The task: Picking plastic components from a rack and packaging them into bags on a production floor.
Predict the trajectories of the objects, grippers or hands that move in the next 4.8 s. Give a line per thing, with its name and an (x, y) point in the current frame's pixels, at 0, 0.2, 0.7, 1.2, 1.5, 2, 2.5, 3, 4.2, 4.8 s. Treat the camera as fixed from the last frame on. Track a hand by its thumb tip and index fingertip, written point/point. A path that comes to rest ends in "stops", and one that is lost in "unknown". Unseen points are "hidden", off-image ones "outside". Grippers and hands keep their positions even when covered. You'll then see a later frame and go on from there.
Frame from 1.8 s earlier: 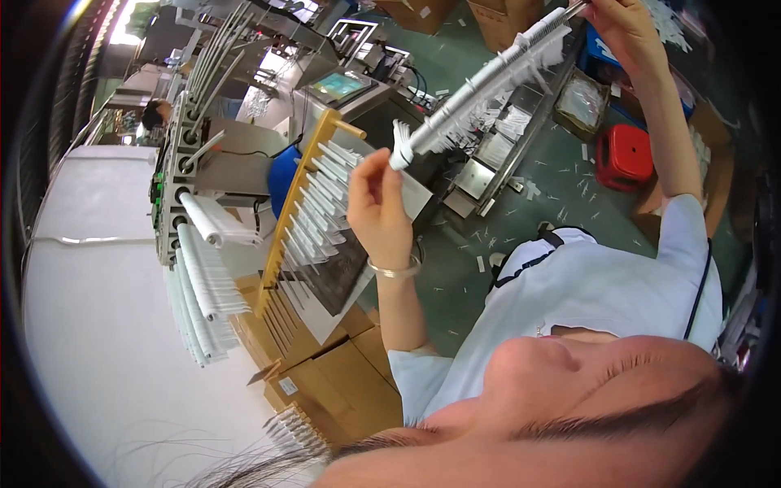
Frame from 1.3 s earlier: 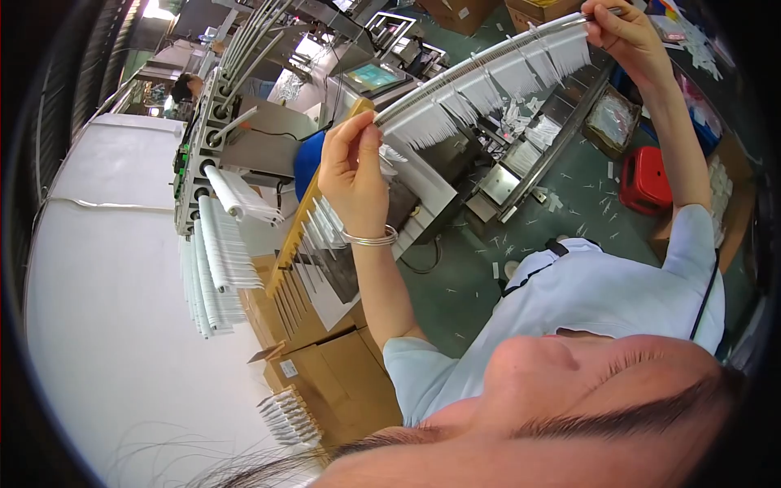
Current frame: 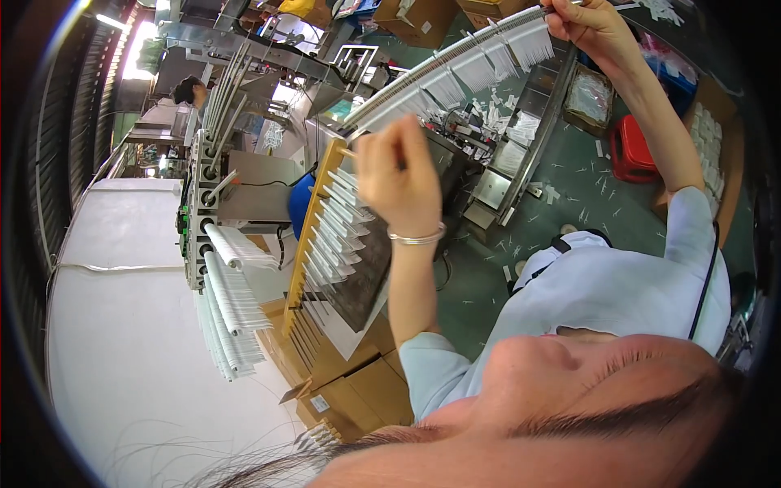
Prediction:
long metal rod: (454, 55) (452, 50) (485, 60) (491, 76) (500, 65) (513, 55) (528, 45) (521, 43) (385, 64) (298, 100)
bunch of white plastic components: (454, 76) (452, 73) (483, 81) (487, 97) (498, 84) (516, 75) (532, 67) (525, 64) (399, 94) (322, 128)
left hand: (415, 120)/(405, 124) (442, 112)/(432, 113) (393, 66)/(383, 72) (423, 58)/(410, 63) (465, 76)/(459, 73) (492, 59)/(487, 55) (513, 43)/(507, 38) (507, 39)/(505, 37) (305, 167)/(305, 159) (243, 181)/(229, 166)
right hand: outside outside (631, 50)/(619, 46) (577, 38)/(561, 39) (578, 24)/(569, 25) (579, 22)/(569, 25) (583, 21)/(573, 25) (570, 20)/(560, 23) outside (424, 38)/(411, 32)

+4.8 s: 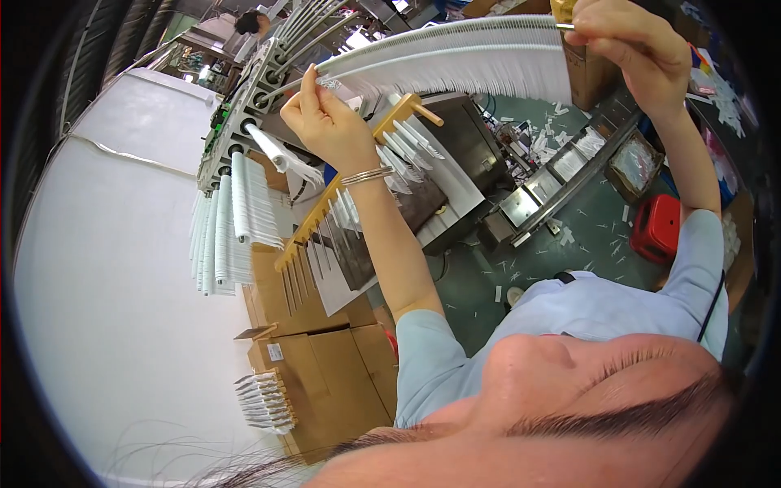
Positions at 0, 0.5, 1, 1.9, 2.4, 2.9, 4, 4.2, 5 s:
long metal rod: (439, 29) (361, 65) (298, 84) (296, 85) (357, 66) (449, 48) (417, 270) (411, 264) (370, 300)
bunch of white plastic components: (449, 63) (393, 75) (315, 92) (318, 91) (313, 95) (308, 90) (304, 103) stops
left hand: (322, 87)/(314, 67) (339, 111)/(299, 106) (402, 154)/(369, 137) (412, 166)/(399, 151) (375, 105)/(368, 110) (354, 77)/(349, 89) (383, 214)/(346, 210) (431, 252)/(368, 240) (350, 215)/(349, 197)
right hand: (588, 37)/(583, 27) (504, 64)/(486, 43) (364, 69)/(350, 64) (348, 66)/(334, 64) (453, 55)/(444, 47) (573, 61)/(554, 46) (475, 352)/(470, 316) (474, 343)/(470, 309) (394, 355)/(394, 335)

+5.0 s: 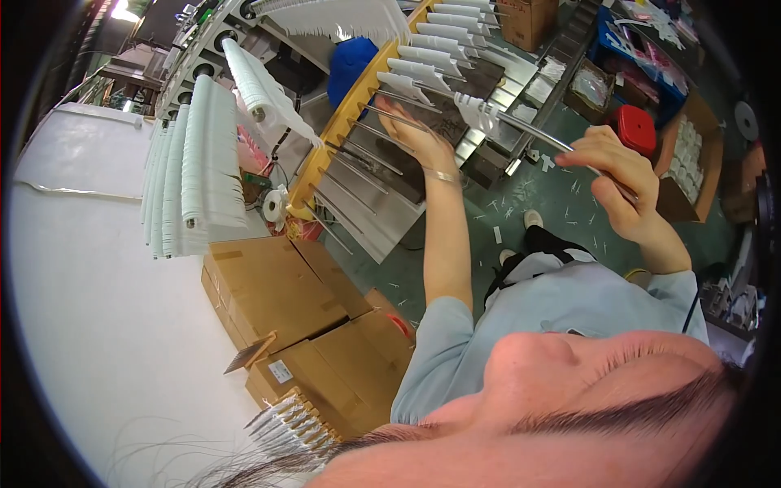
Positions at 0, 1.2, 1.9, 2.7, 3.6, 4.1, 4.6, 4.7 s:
long metal rod: (527, 128) (530, 102) (543, 92) (590, 207) (666, 144) (643, 96) (614, 63) (609, 57)
bunch of white plastic components: (405, 88) (508, 99) (528, 88) (610, 191) (680, 134) (653, 82) (619, 45) (615, 40)
left hand: (395, 103)/(377, 98) (432, 88)/(433, 80) (446, 77)/(435, 68) (582, 118)/(588, 130) (667, 71)/(677, 87) (632, 31)/(640, 39) (597, 40)/(593, 40) (615, 69)/(611, 67)
right hand: (599, 177)/(576, 163) (611, 136)/(588, 143) (637, 132)/(612, 138) (599, 268)/(602, 252) (662, 82)/(656, 85) (621, 32)/(615, 39) (591, 5)/(592, 15) (585, 1)/(589, 11)

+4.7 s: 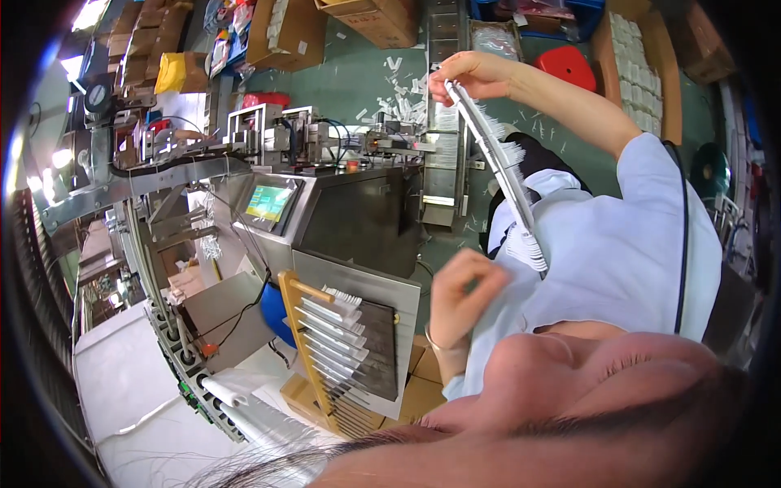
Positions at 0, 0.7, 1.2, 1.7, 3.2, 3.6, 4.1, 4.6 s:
long metal rod: (503, 173) (300, 85) (224, 90) (173, 95) (131, 135) (128, 138) (140, 162) (135, 160)
bunch of white plastic components: (503, 168) (304, 84) (243, 98) (185, 104) (145, 134) (142, 137) (154, 165) (149, 163)
left hand: (505, 268)/(500, 266) (326, 203)/(321, 201) (236, 213)/(231, 213) (173, 201)/(166, 201) (137, 162)/(137, 157) (121, 194)/(121, 187) (146, 265)/(149, 253) (151, 264)/(151, 260)
right hand: (435, 73)/(448, 89) outside outside outside/(191, 10) (147, 70)/(138, 77) (148, 73)/(140, 79) (149, 83)/(142, 90) (151, 74)/(143, 78)

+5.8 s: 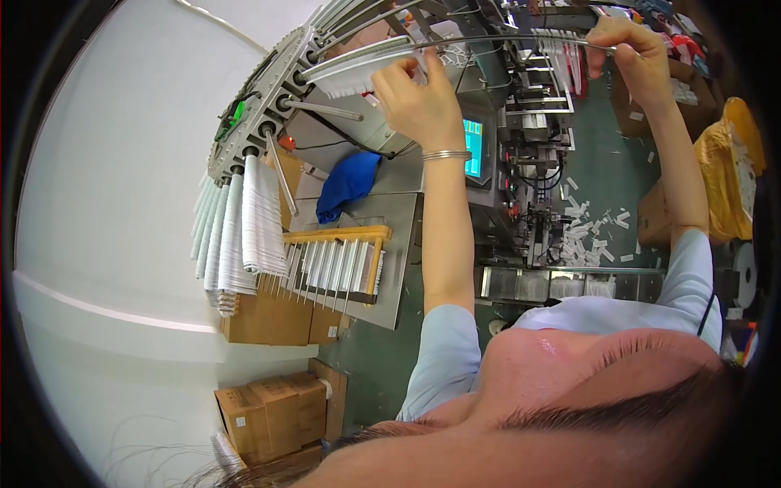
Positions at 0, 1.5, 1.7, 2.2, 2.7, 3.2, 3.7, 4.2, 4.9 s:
long metal rod: (519, 37) (326, 381) (318, 352) (322, 334) (310, 348) (301, 333) (316, 347) (327, 351) (344, 363)
bunch of white plastic components: hidden hidden hidden (334, 249) (334, 249) (340, 282) (356, 359) (350, 352) (358, 359)
left hand: (428, 54)/(417, 67) (303, 329)/(293, 322) (312, 311)/(293, 304) (363, 272)/(321, 244) (337, 247)/(348, 225) (333, 268)/(345, 271) (337, 233)/(357, 230) (340, 298)/(354, 295) (344, 296)/(355, 292)
right hand: (632, 65)/(600, 50) (354, 427)/(344, 410) (343, 411)/(341, 393) (326, 402)/(331, 386) (291, 397)/(304, 387) (290, 371)/(307, 359) (298, 402)/(314, 387) (306, 414)/(321, 402) (319, 432)/(335, 416)

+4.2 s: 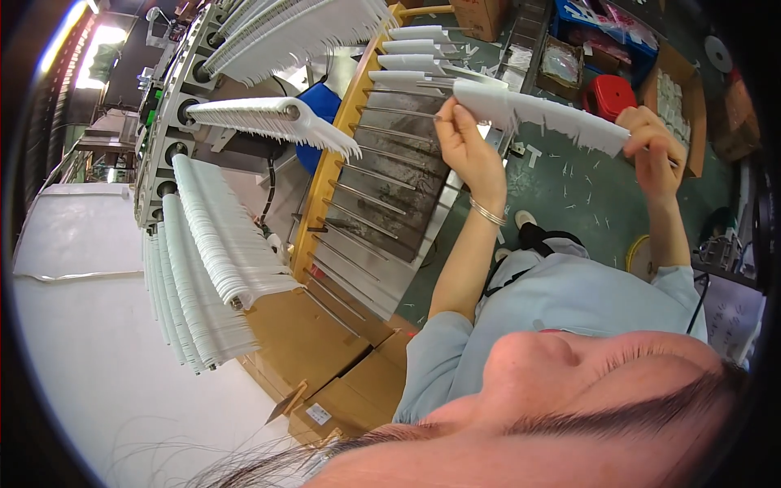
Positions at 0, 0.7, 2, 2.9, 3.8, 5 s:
long metal rod: (537, 102) (554, 92) (611, 125) outside outside outside
bunch of white plastic components: (539, 116) (548, 104) (603, 128) outside outside outside
left hand: (456, 109)/(457, 98) (454, 93)/(453, 83) (585, 39)/(595, 47) (545, 19)/(542, 18) outside outside
right hand: (656, 145)/(627, 150) (674, 133)/(644, 143) (585, 44)/(582, 51) outside outside outside

